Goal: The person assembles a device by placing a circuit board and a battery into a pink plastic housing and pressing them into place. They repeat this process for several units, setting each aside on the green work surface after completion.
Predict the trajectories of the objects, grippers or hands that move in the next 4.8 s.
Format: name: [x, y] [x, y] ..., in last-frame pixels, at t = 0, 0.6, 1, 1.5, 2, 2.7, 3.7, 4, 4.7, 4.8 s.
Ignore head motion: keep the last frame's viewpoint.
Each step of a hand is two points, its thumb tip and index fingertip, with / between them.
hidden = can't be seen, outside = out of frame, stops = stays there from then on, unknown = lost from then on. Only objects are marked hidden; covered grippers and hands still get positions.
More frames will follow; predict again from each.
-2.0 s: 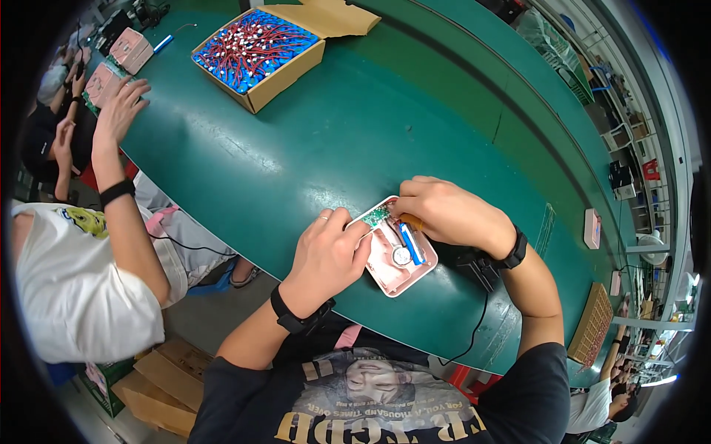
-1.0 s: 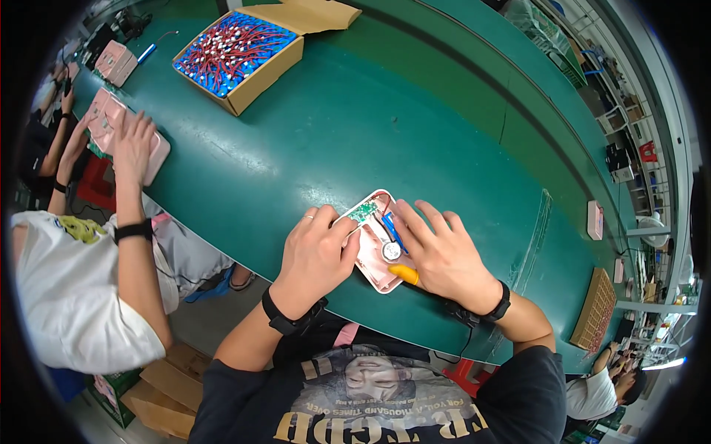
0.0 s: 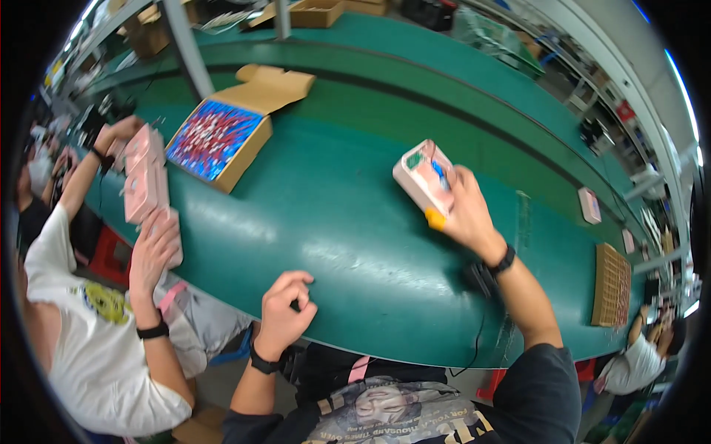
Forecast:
pink plastic housing: [427, 180] [529, 143] [600, 184] stops
blue battery: [440, 173] [536, 149] [608, 185] stops
left hand: [309, 301]/[298, 307] [320, 309]/[311, 309] [360, 304]/[351, 299] [362, 281]/[356, 271] [350, 266]/[357, 262] [392, 244]/[414, 198] [377, 260]/[395, 221] unknown
right hand: [431, 209]/[449, 169] [496, 153]/[522, 137] [424, 207]/[418, 213] [433, 204]/[442, 226] [420, 197]/[420, 217] [392, 217]/[406, 231] [397, 217]/[400, 238] [398, 214]/[402, 236] [381, 228]/[386, 230] [382, 224]/[386, 228]

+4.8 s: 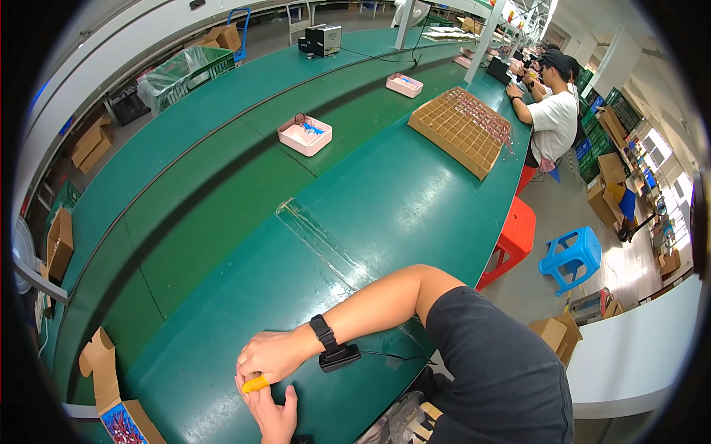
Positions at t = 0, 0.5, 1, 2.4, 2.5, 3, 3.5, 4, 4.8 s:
left hand: [290, 387]/[265, 368] [288, 386]/[263, 367] [284, 389]/[265, 367] [285, 388]/[265, 368] [282, 389]/[265, 369] [278, 388]/[265, 368] [280, 387]/[268, 368] [283, 389]/[273, 371] [299, 369]/[292, 363]
right hand: [248, 390]/[257, 378] [250, 389]/[266, 377] [258, 389]/[271, 372] [254, 393]/[263, 377] [255, 392]/[262, 378] [252, 390]/[256, 380] [264, 395]/[276, 372] [261, 394]/[274, 372] [278, 367]/[274, 360]

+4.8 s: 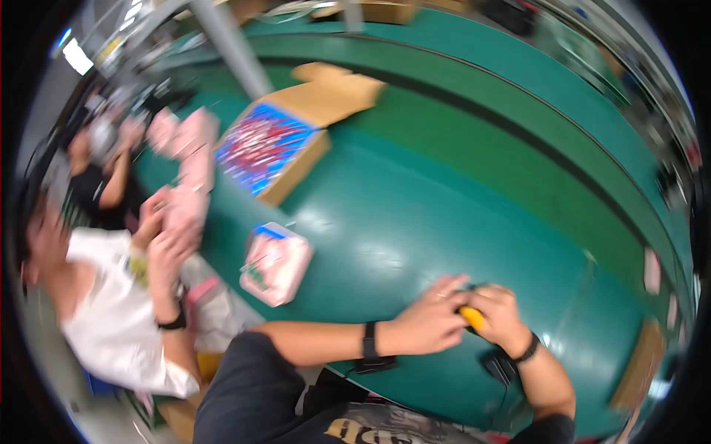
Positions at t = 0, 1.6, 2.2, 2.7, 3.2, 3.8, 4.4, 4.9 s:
pink plastic housing: [276, 264] [364, 308] [378, 305] [379, 313] [396, 345] [393, 350] [395, 349] [395, 344]
blue battery: [270, 232] [404, 289] [413, 285] [424, 283] [424, 283] [424, 283] [424, 283] [423, 297]
green circuit board: [254, 274] [254, 274] [373, 277] [382, 300] [374, 323] stops
left hand: [456, 331]/[459, 321] [352, 332]/[340, 283] [363, 282]/[366, 282] [364, 315]/[360, 286] [376, 334]/[372, 296] [376, 337]/[376, 315] [375, 335]/[378, 325] [365, 336]/[368, 329]
right hand: [455, 312]/[459, 305] [397, 300]/[392, 276] [416, 286]/[405, 269] [412, 306]/[404, 296] [406, 322]/[398, 313] [409, 325]/[400, 316] [413, 327]/[399, 316] [434, 300]/[421, 286]

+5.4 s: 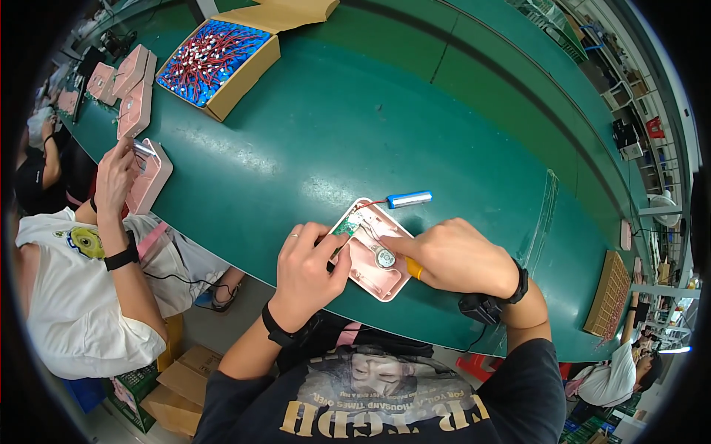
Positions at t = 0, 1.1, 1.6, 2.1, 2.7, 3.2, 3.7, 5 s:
pink plastic housing: [374, 251] [377, 249] [374, 249] [374, 251] [431, 142] [532, 114] [567, 158] [567, 158]
pink plastic housing: [148, 176] [148, 176] [148, 176] [148, 176] [148, 176] [311, 193] [347, 216] [356, 224]
blue battery: [409, 200] [400, 221] [376, 222] [382, 229] [449, 130] [542, 116] [577, 153] [577, 153]
blue battery: [143, 149] [143, 149] [143, 149] [143, 149] [143, 149] [306, 154] [360, 180] [419, 156]
green circuit board: [348, 226] [346, 229] [346, 229] [348, 229] [409, 122] hidden hidden hidden
green circuit board: hidden hidden [199, 157] [199, 157] [199, 157] [292, 152] [323, 170] [338, 168]
left hand: [342, 247]/[344, 238] [344, 248]/[341, 239] [346, 246]/[342, 240] [346, 248]/[343, 240] [246, 213]/[226, 196] [299, 247]/[292, 231] [324, 187]/[322, 164] [327, 173]/[329, 157]
right hand: [411, 258]/[387, 241] [404, 235]/[388, 214] [388, 238]/[371, 220] [404, 254]/[390, 233] [427, 173]/[444, 135] [527, 123]/[548, 120] [373, 197]/[372, 170] [420, 142]/[407, 151]

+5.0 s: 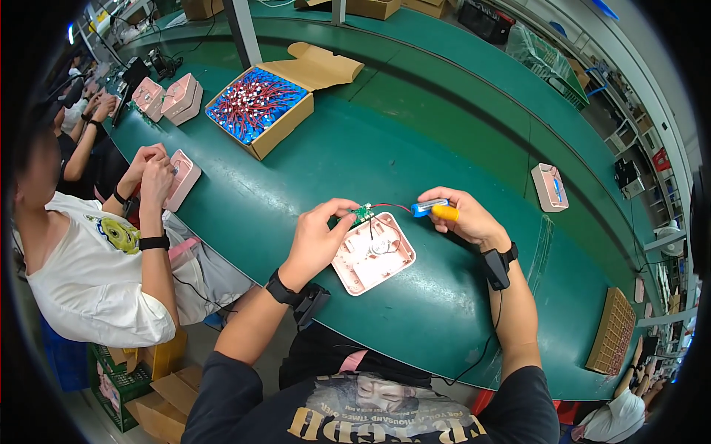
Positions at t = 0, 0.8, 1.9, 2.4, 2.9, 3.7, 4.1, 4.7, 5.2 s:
pink plastic housing: [372, 253] [372, 253] [370, 248] [366, 242] [364, 242] [356, 270] [358, 281] [356, 264] [346, 273]
blue battery: [429, 206] [402, 242] stops
green circuit board: [360, 214] [382, 223] [391, 214] [388, 211] [373, 224] [384, 311] [385, 321] [394, 283] [394, 289]
left hand: [351, 217]/[353, 204] [375, 220]/[378, 206] [358, 263]/[349, 212] [354, 258]/[346, 209] [346, 259]/[343, 211] [336, 303]/[332, 256] [340, 313]/[333, 264] [342, 294]/[345, 244] [346, 294]/[348, 246]
right hand: [431, 195]/[419, 203] [400, 238]/[393, 224] [410, 231]/[408, 222] [403, 231]/[403, 222] [395, 238]/[393, 230] [408, 306]/[409, 301] [407, 312]/[413, 312] [403, 293]/[391, 280] [398, 302]/[394, 291]

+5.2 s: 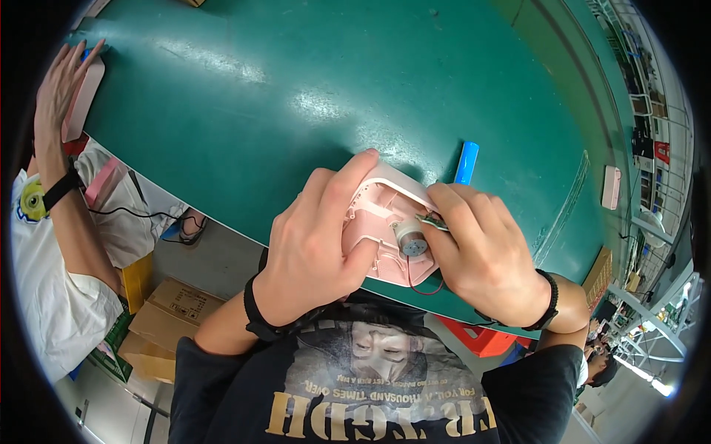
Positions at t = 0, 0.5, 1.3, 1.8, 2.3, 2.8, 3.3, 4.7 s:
pink plastic housing: [389, 225] [393, 221] [406, 210] [404, 213] [406, 213] [402, 212] [401, 214] [406, 220]
green circuit board: [433, 222] [450, 222] [438, 177] [448, 160] [438, 135] [439, 145] [437, 155] [390, 170]
left hand: [356, 224]/[372, 149] [361, 223]/[369, 151] [360, 190]/[370, 140] [375, 193]/[393, 138] [366, 205]/[373, 161] [354, 215]/[360, 184] [352, 221]/[362, 189] [373, 193]/[380, 183]
right hand: [436, 241]/[435, 225] [454, 245]/[440, 222] [465, 211]/[461, 178] [485, 190]/[481, 162] [456, 164]/[462, 135] [452, 175]/[460, 145] [446, 183]/[457, 152] [428, 190]/[427, 180]

